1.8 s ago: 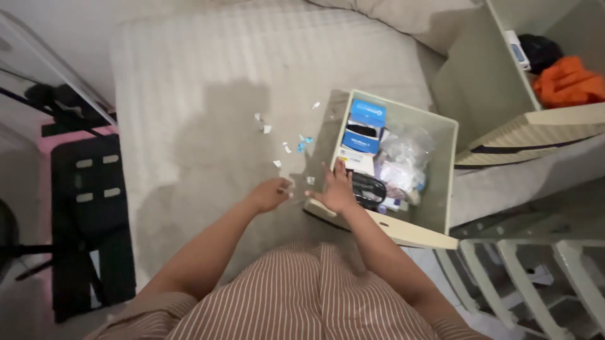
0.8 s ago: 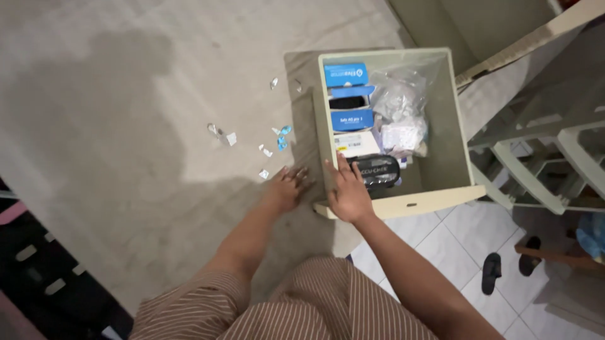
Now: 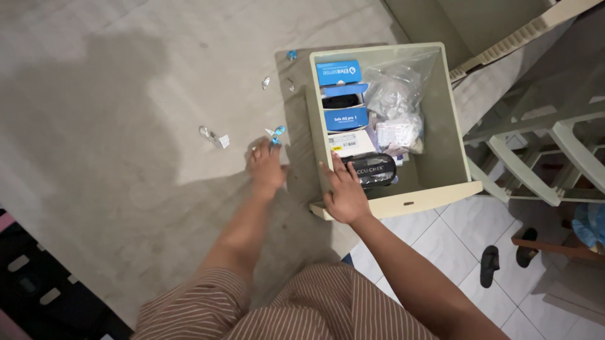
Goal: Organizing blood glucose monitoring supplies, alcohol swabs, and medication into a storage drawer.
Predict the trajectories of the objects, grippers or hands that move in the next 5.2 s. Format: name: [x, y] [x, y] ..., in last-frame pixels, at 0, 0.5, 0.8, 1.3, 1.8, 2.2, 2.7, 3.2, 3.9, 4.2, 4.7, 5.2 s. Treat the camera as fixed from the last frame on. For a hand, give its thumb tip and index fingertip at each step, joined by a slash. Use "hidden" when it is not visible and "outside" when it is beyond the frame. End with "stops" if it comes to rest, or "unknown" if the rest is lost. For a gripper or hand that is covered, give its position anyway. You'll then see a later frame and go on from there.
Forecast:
silver foil wrapper scraps: [215, 138] [215, 138] [222, 143] [234, 160] [241, 180] [227, 174] [234, 162] [230, 137] [233, 119] [235, 127] [231, 132] [228, 144]
blue foil wrapper scraps: [277, 134] [277, 134] [277, 134] [277, 134] [277, 134] [277, 134] [261, 139] [281, 58] hidden hidden hidden hidden
left hand: [284, 166]/[280, 146] [244, 163]/[199, 130] [222, 150]/[223, 139] [235, 158]/[239, 157] [244, 174]/[251, 170] [225, 178]/[227, 170] [236, 178]/[232, 163] [229, 136]/[231, 136] [238, 125]/[233, 113] [239, 131]/[236, 126] [236, 135]/[237, 129] [232, 145]/[231, 140]
right hand: [329, 193]/[322, 163] [323, 194]/[324, 159] [300, 190]/[298, 162] [246, 165]/[241, 155] [253, 179]/[250, 175] [267, 141]/[277, 123] [263, 146]/[261, 143] [289, 67]/[286, 59] [243, 115]/[249, 116] [273, 67]/[284, 58] [270, 107]/[277, 107] [288, 55]/[298, 47]

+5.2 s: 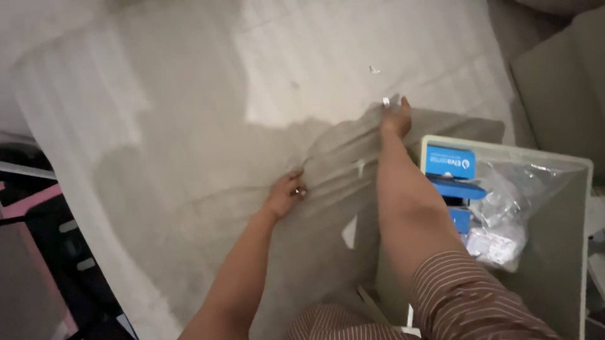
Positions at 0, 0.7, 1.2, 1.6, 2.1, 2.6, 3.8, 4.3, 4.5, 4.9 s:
silver foil wrapper scraps: [299, 191] [296, 192] [297, 192] [296, 192] [297, 193] [300, 175] [302, 181] [300, 208] [281, 214] [277, 243]
blue foil wrapper scraps: hidden hidden hidden hidden hidden hidden hidden [365, 179] [363, 184] [316, 218]
left hand: [303, 193]/[303, 188] [304, 195]/[304, 189] [304, 195]/[305, 191] [304, 195]/[304, 191] [304, 196]/[305, 192] [306, 179]/[304, 175] [307, 182]/[304, 178] [307, 213]/[302, 213] [289, 218]/[287, 215] [284, 247]/[285, 250]
right hand: [390, 103]/[405, 96] [354, 174]/[361, 163] [369, 159]/[372, 152] [348, 170]/[360, 161] [379, 138]/[384, 135] [374, 103]/[380, 104] [321, 194]/[327, 192] [362, 174]/[372, 169] [363, 176]/[367, 170] [311, 195]/[316, 199]

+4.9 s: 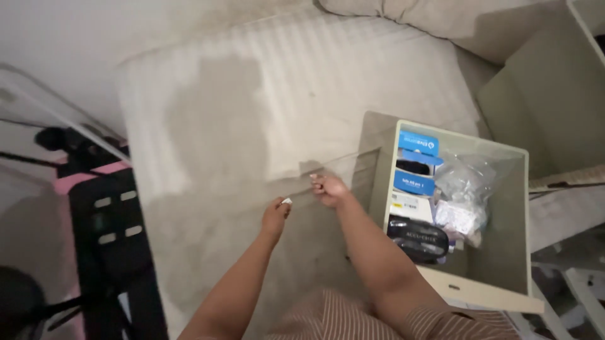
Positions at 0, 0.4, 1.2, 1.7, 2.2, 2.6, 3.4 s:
silver foil wrapper scraps: [285, 202] [242, 242] outside outside outside [434, 327] [431, 267]
blue foil wrapper scraps: [318, 184] [288, 223] outside outside hidden hidden hidden
left hand: [290, 205]/[290, 210] [244, 242]/[248, 248] outside outside outside [429, 326]/[437, 315] [431, 270]/[430, 264]
right hand: [314, 176]/[317, 179] [278, 213]/[283, 216] outside outside outside outside/[427, 331] [425, 281]/[413, 276]

